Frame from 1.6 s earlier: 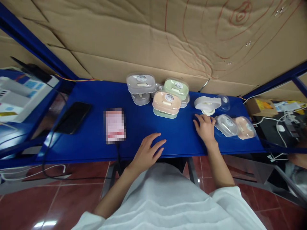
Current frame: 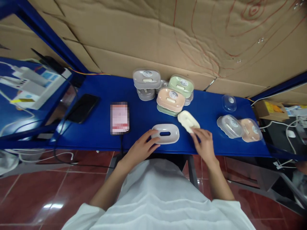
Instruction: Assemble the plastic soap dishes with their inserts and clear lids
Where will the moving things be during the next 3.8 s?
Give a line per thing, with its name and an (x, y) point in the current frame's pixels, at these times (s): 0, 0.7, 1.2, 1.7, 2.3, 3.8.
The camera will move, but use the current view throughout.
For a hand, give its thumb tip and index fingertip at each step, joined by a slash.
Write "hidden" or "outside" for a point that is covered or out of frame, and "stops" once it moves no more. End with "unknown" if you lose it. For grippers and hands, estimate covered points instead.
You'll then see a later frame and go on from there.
grey soap dish insert: (166, 134) (161, 129) (166, 133) (166, 133) (169, 137) (164, 75)
cream soap dish base: (189, 121) (171, 139) (166, 143) hidden hidden hidden
clear lid with sticker: (229, 103) (229, 103) (229, 103) (226, 102) (181, 126) (163, 71)
left hand: (158, 144)/(160, 140) (152, 142)/(155, 138) (158, 143)/(162, 140) (158, 143)/(161, 139) (162, 146)/(164, 133) (150, 87)/(143, 65)
right hand: (192, 134)/(189, 129) (176, 145)/(174, 135) (171, 148)/(166, 143) (209, 104)/(220, 102) (187, 139)/(187, 127) (168, 85)/(169, 70)

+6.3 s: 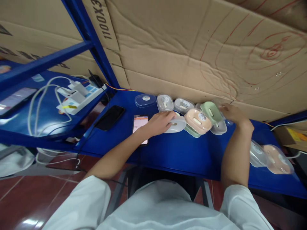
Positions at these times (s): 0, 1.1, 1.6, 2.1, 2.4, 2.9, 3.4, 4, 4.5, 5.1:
grey soap dish insert: (176, 125) (183, 144) stops
cream soap dish base: hidden (173, 120) (173, 120) (173, 121) (170, 119) (163, 122) stops
green soap dish insert: (212, 113) (216, 112) (226, 110) (237, 118) stops
peach soap dish insert: (198, 121) (198, 121) (198, 121) (199, 120) (207, 118) (214, 129) (218, 140) stops
clear lid with sticker: (200, 118) (200, 118) (200, 118) (201, 118) (220, 115) (227, 127) (234, 137) stops
cream soap dish base: hidden (195, 128) (195, 128) hidden hidden hidden (207, 145) (207, 137) stops
green soap dish insert: (192, 132) (192, 132) (192, 132) (192, 132) (192, 132) (192, 132) (192, 132) (192, 132) (186, 123) (188, 125)
left hand: (170, 123)/(174, 119) (174, 127)/(173, 123) (171, 127)/(172, 123) (171, 127)/(172, 125) (179, 129)/(182, 125) (184, 145)/(192, 139) (182, 139)/(189, 133) (181, 140)/(182, 137) (180, 138)/(178, 137) (180, 140)/(179, 139)

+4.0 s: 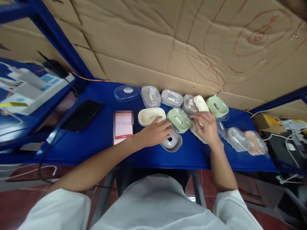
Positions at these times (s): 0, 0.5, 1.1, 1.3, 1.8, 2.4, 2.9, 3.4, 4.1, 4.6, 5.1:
clear lid with sticker: (172, 97) (172, 97) (172, 97) (172, 97) (172, 97) (172, 97) (172, 97) (172, 97) (172, 97) (172, 97) (175, 89)
cream soap dish base: (201, 104) (201, 104) (201, 104) (200, 100) (210, 102) (212, 104) (218, 112) stops
grey soap dish insert: (207, 119) (207, 119) (207, 119) (207, 119) (207, 119) (207, 119) (193, 102) (201, 108) (210, 105) stops
right hand: (193, 121)/(187, 118) (178, 130)/(177, 121) (194, 114)/(189, 111) (192, 112)/(193, 101) (208, 109)/(203, 105) (205, 108)/(206, 108) (192, 111)/(191, 99) (196, 102)/(193, 98) (188, 114)/(185, 107) (186, 99)/(181, 94) (182, 93)/(176, 89)

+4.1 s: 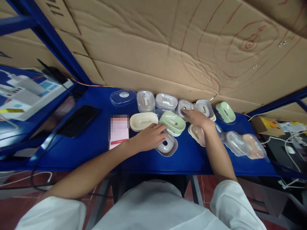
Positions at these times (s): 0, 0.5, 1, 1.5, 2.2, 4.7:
clear lid with sticker: (166, 100) (166, 100) (171, 94) hidden hidden hidden
grey soap dish insert: (146, 102) (146, 102) (146, 102) (146, 102) (148, 107) (152, 101)
clear lid with sticker: (146, 99) (146, 99) (146, 99) (145, 99) (142, 96) (141, 96)
grey soap dish insert: (185, 109) (179, 110) (185, 110) (185, 110) (185, 110) (198, 104)
left hand: (165, 138)/(164, 137) (165, 139)/(164, 137) (164, 137)/(164, 135) (144, 111)/(146, 98) (145, 102)/(141, 96) (144, 109)/(147, 104)
right hand: (185, 118)/(182, 110) (182, 103)/(177, 98) (178, 97)/(172, 93) (165, 109)/(163, 104) (175, 97)/(170, 94) (212, 100)/(208, 96)

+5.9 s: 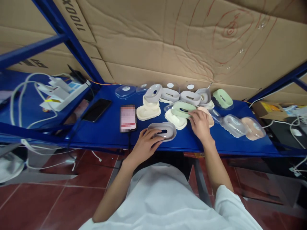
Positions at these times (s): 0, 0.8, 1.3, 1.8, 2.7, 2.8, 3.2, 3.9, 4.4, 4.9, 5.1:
grey soap dish insert: (162, 132) (161, 132) (164, 126) (163, 125) (162, 132) (162, 132) (161, 131) (163, 134) (159, 130) (99, 128) (102, 127)
green soap dish insert: (184, 110) (178, 114) stops
clear lid with sticker: (169, 107) (169, 107) (169, 107) (169, 107) (169, 107) (169, 107) (167, 107) (162, 130) (158, 127) (96, 125) (99, 124)
cream soap dish base: (175, 119) (175, 119) (178, 128) (166, 136) (162, 128) (161, 128) (160, 128) hidden hidden hidden hidden
left hand: (160, 141)/(164, 139) (157, 143)/(160, 134) (161, 136)/(164, 127) (160, 135)/(164, 126) (159, 140)/(162, 136) (159, 140)/(162, 135) (158, 140)/(159, 130) (160, 144)/(157, 126) (155, 138)/(150, 122) (107, 132)/(86, 124) (111, 132)/(89, 126)
right hand: (190, 118)/(187, 113) (179, 128)/(176, 124) (183, 133)/(177, 123) (178, 139)/(172, 136) (173, 139)/(169, 132) (173, 137)/(169, 131) (172, 112)/(171, 103) (169, 142)/(166, 129) (172, 143)/(176, 127) (159, 123)/(152, 113) (139, 99)/(131, 93)

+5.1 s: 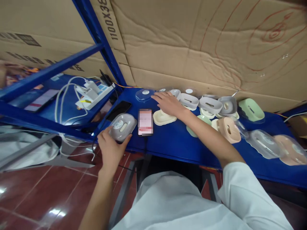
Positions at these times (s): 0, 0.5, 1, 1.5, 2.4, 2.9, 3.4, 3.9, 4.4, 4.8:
cream soap dish base: (165, 118) (165, 118) (165, 118) (165, 118) (178, 149) hidden hidden hidden hidden hidden
clear lid with sticker: (145, 95) (143, 98) (178, 151) (209, 147) (214, 142) stops
green soap dish insert: (199, 125) (199, 125) (199, 125) (191, 130) (181, 137) (178, 136) (178, 138) (177, 138) (177, 139) (164, 118)
clear lid with sticker: (162, 91) (162, 91) (162, 91) (162, 91) (162, 91) (162, 91) (162, 91) (164, 108) (177, 137) (163, 115)
left hand: (131, 135)/(112, 127) (135, 141)/(129, 132) (164, 133)/(170, 127) (187, 141)/(188, 136) (174, 149)/(180, 141) (176, 149)/(178, 140) (175, 149)/(178, 143) (173, 148)/(173, 137) (173, 148)/(175, 131) (161, 127)/(155, 111)
right hand: (159, 104)/(152, 98) (142, 105)/(141, 93) (174, 159)/(177, 138) (205, 154)/(211, 139) (182, 153)/(178, 144) (186, 149)/(175, 142) (168, 108)/(165, 99) (171, 117)/(168, 104) (181, 150)/(178, 136) (186, 147)/(194, 130)

